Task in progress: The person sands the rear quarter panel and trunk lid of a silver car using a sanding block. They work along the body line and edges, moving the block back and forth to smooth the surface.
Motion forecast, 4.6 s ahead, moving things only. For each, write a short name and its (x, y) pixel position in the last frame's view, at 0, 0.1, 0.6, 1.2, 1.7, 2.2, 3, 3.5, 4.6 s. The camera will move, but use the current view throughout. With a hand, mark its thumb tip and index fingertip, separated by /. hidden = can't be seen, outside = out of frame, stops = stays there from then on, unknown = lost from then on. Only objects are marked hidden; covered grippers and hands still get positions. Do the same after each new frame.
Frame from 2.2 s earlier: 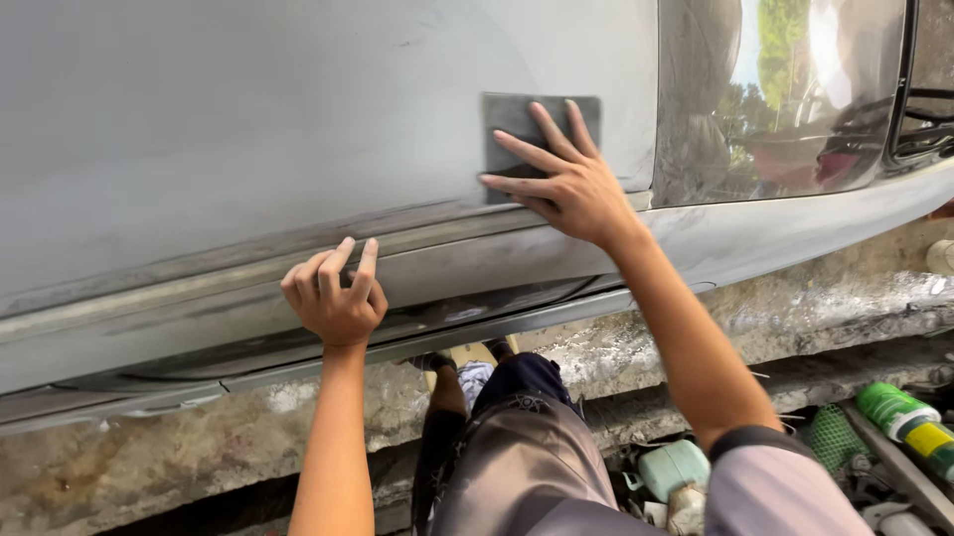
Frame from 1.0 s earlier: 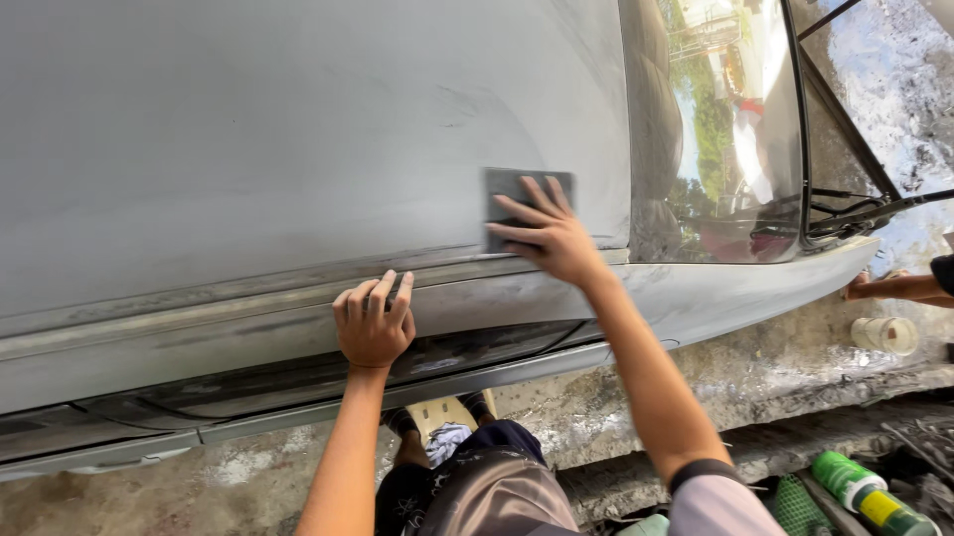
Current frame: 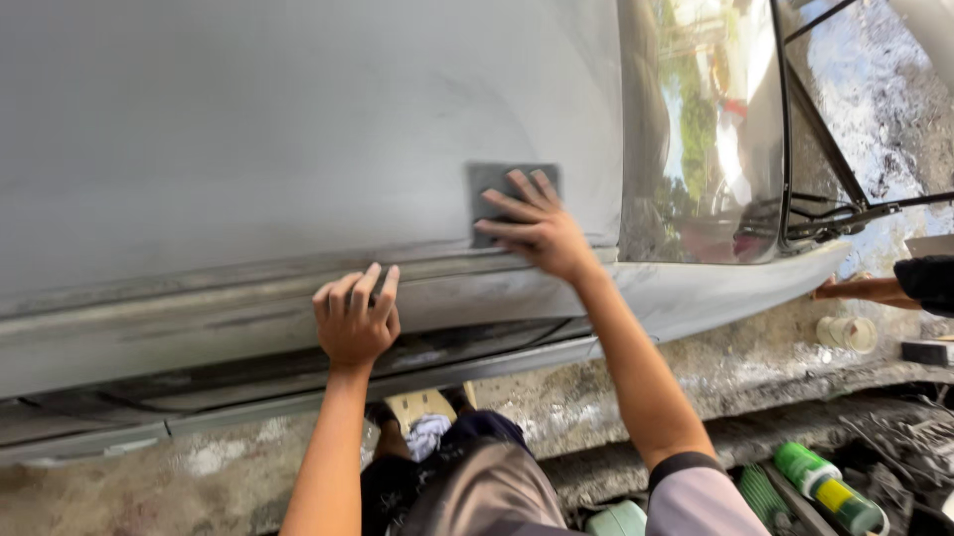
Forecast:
dark gray square sandpaper: (514, 205) (548, 203) (526, 203) (507, 205) (541, 207) (548, 205) (558, 203) (575, 209) (568, 207)
left hand: (382, 289)/(393, 270) (381, 289)/(393, 271) (378, 288)/(394, 272) (379, 290)/(394, 270) (380, 290)/(395, 272) (376, 289)/(393, 272) (376, 290)/(392, 273) (373, 290)/(390, 273) (479, 292)/(490, 267)
right hand: (497, 247)/(479, 225) (506, 240)/(490, 218) (503, 241)/(485, 225) (493, 246)/(477, 228) (506, 244)/(489, 227) (509, 240)/(492, 224) (526, 238)/(505, 220) (551, 241)/(547, 209) (527, 235)/(516, 211)

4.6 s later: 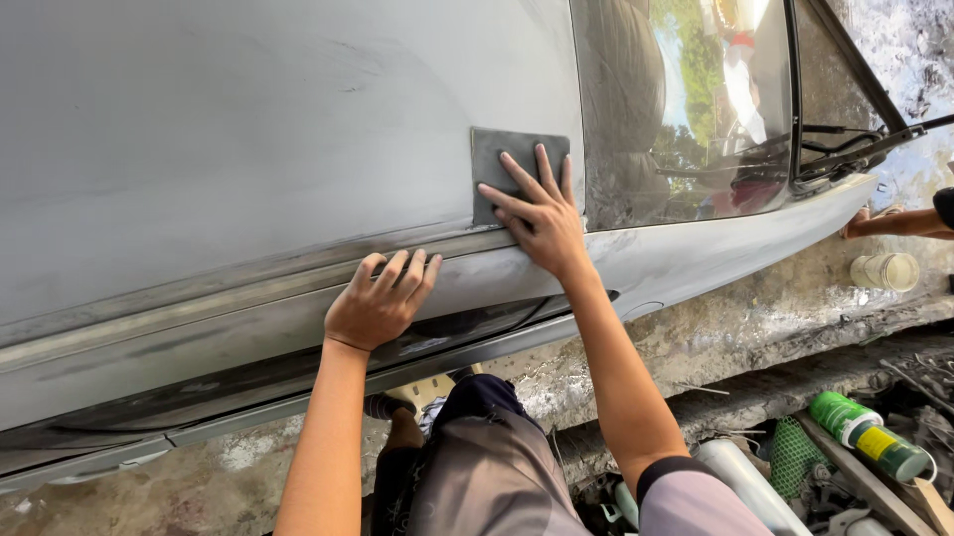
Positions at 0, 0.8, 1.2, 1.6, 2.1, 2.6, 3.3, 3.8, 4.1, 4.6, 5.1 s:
dark gray square sandpaper: (520, 177) (511, 177) (522, 173) (494, 171) (470, 178) (503, 178) (449, 191) (520, 178) (451, 190) (435, 189) (387, 193)
left hand: (426, 285)/(436, 256) (422, 280)/(436, 254) (417, 282)/(434, 257) (421, 284)/(435, 251) (424, 288)/(433, 252) (426, 286)/(434, 254) (424, 283)/(434, 256) (424, 283)/(436, 258) (424, 282)/(433, 257) (418, 280)/(432, 262) (423, 243)/(457, 223)
right hand: (478, 215)/(461, 189) (478, 219)/(456, 194) (481, 217)/(461, 189) (480, 213)/(463, 184) (476, 221)/(453, 196) (478, 217)/(454, 193) (454, 231)/(429, 209) (486, 217)/(465, 193) (458, 236)/(431, 215) (441, 231)/(420, 203) (591, 210)/(602, 183)

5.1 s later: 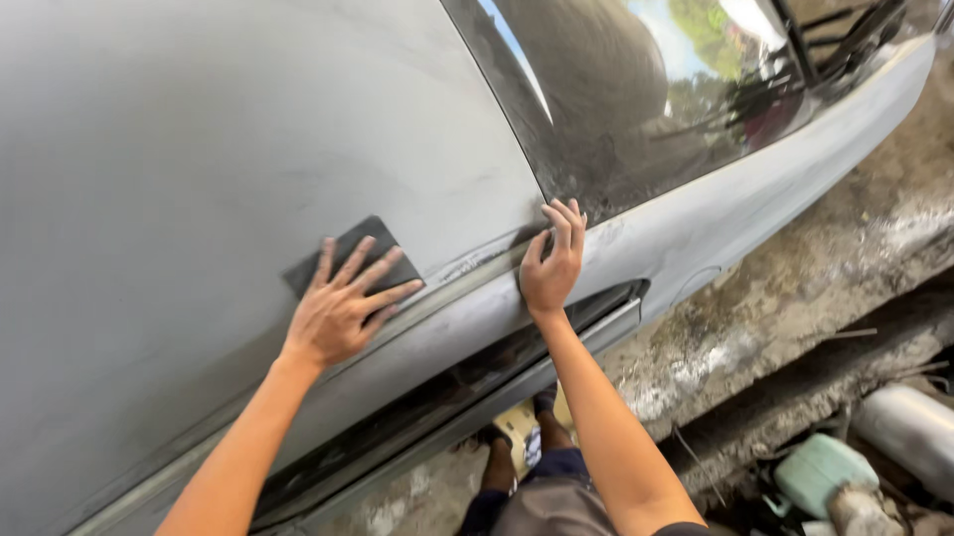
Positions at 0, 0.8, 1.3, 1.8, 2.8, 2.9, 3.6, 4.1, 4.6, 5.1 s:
dark gray square sandpaper: (355, 274) (352, 285) (354, 273) (385, 258) (348, 281) (361, 271) (358, 274) (348, 274) (405, 240) (460, 210)
left hand: (404, 304)/(426, 276) (401, 311)/(422, 290) (402, 308)/(421, 283) (415, 301)/(436, 280) (396, 309)/(414, 285) (405, 305)/(424, 282) (401, 302)/(420, 278) (389, 313)/(408, 291) (432, 282)/(460, 264) (487, 253)/(509, 230)
right hand: (544, 219)/(542, 191) (547, 240)/(538, 211) (549, 239)/(537, 212) (547, 241)/(537, 214) (542, 247)/(532, 222) (542, 246)/(532, 221) (543, 246)/(533, 221) (541, 248)/(532, 222) (542, 247)/(534, 219) (547, 244)/(553, 211)

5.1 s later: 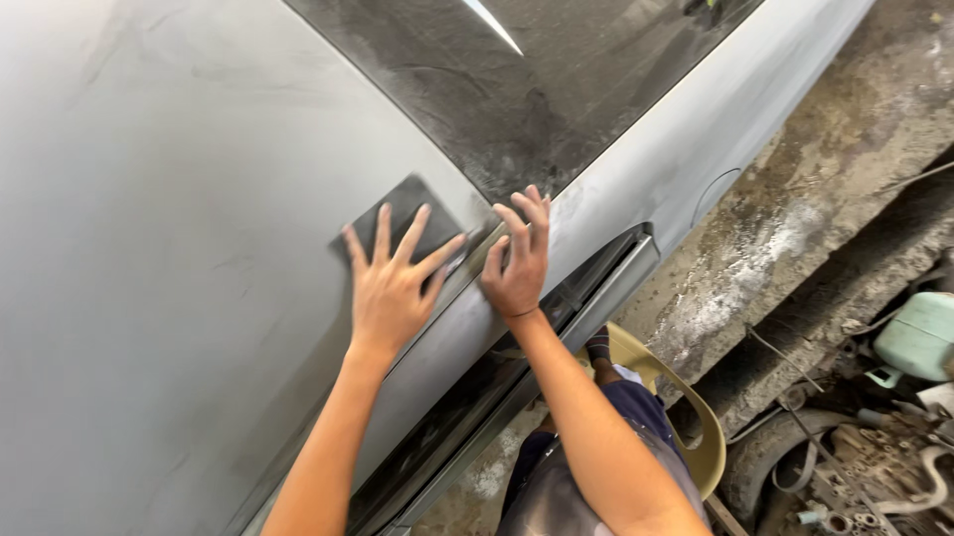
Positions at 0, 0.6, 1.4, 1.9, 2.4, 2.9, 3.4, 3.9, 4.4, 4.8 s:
dark gray square sandpaper: (401, 240) (418, 226) (428, 213) (418, 231) (415, 229) (436, 206) (412, 242) (423, 221) (436, 210) (431, 226)
left hand: (445, 272)/(459, 242) (462, 257)/(475, 228) (465, 254)/(480, 226) (465, 252)/(478, 220) (460, 251)/(473, 221) (474, 246)/(487, 217) (463, 260)/(477, 228) (465, 254)/(477, 223) (473, 251)/(487, 219) (474, 256)/(488, 222)
right hand: (507, 239)/(498, 206) (505, 242)/(494, 211) (507, 241)/(497, 210) (509, 238)/(501, 216) (530, 213)/(522, 188) (535, 219)/(526, 195) (532, 220)/(524, 198) stops

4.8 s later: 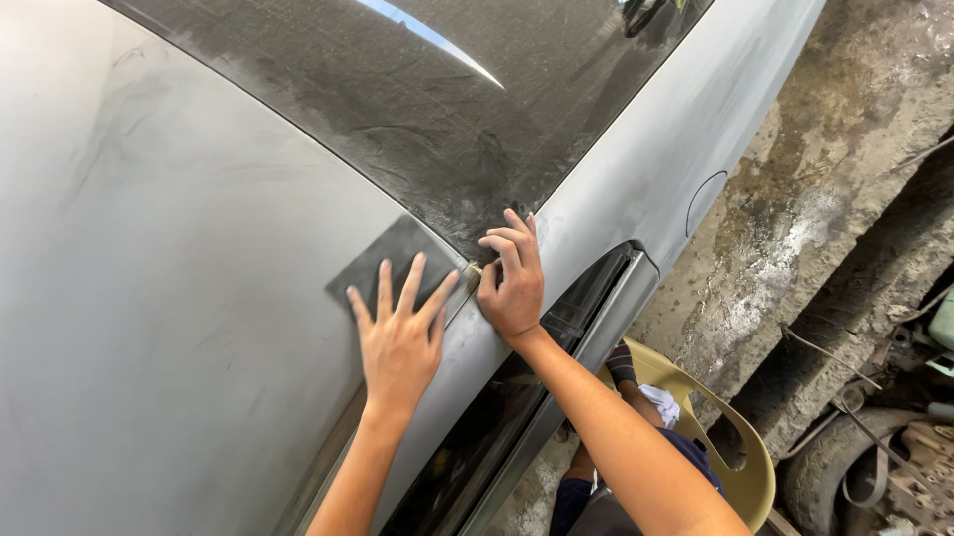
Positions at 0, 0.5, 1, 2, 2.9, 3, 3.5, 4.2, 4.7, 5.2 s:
dark gray square sandpaper: (396, 281) (379, 300) (394, 269) (328, 362) (396, 300) (401, 291) (400, 276) (342, 278) (273, 264) (354, 282)
left hand: (446, 305)/(455, 269) (431, 310)/(440, 277) (439, 302)/(446, 269) (387, 373)/(383, 335) (452, 318)/(451, 277) (452, 310)/(455, 276) (448, 290)/(458, 256) (362, 281)/(357, 269) (208, 249)/(225, 248) (312, 307)/(275, 301)
right hand: (499, 262)/(485, 243) (500, 263)/(485, 244) (502, 261)/(487, 244) (500, 264)/(485, 247) (500, 264)/(483, 248) (501, 265)/(483, 248) (500, 264)/(481, 248) (495, 257)/(479, 246) (486, 247)/(469, 235) (417, 285)/(420, 219)

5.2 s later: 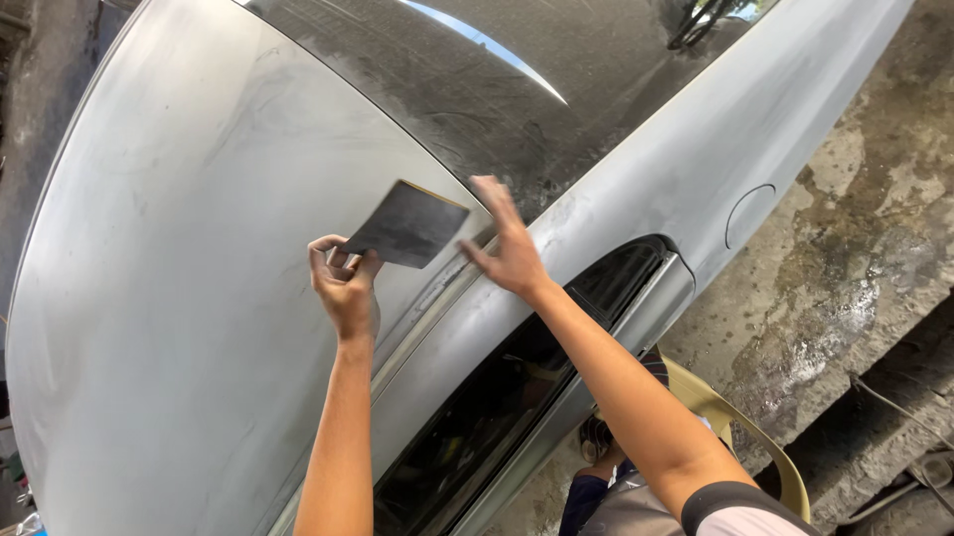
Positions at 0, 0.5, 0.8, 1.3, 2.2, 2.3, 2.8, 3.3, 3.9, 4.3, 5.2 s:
dark gray square sandpaper: (407, 226) (457, 264) (446, 267) (454, 266) (468, 250) (461, 260) (456, 272) (472, 251) (468, 258) (468, 254) (456, 274)
left hand: (372, 241)/(345, 232) (459, 302)/(473, 249) (458, 304)/(463, 249) (460, 299)/(478, 251) (473, 299)/(484, 244) (471, 298)/(485, 245) (472, 304)/(487, 248) (479, 293)/(492, 240) (475, 300)/(486, 243) (479, 298)/(489, 239) (470, 308)/(485, 250)
right hand: (455, 230)/(463, 172) (479, 265)/(465, 244) (478, 272)/(455, 252) (539, 204)/(523, 178) (547, 220)/(528, 205) (548, 222)/(528, 206) (548, 225)/(529, 209) stops

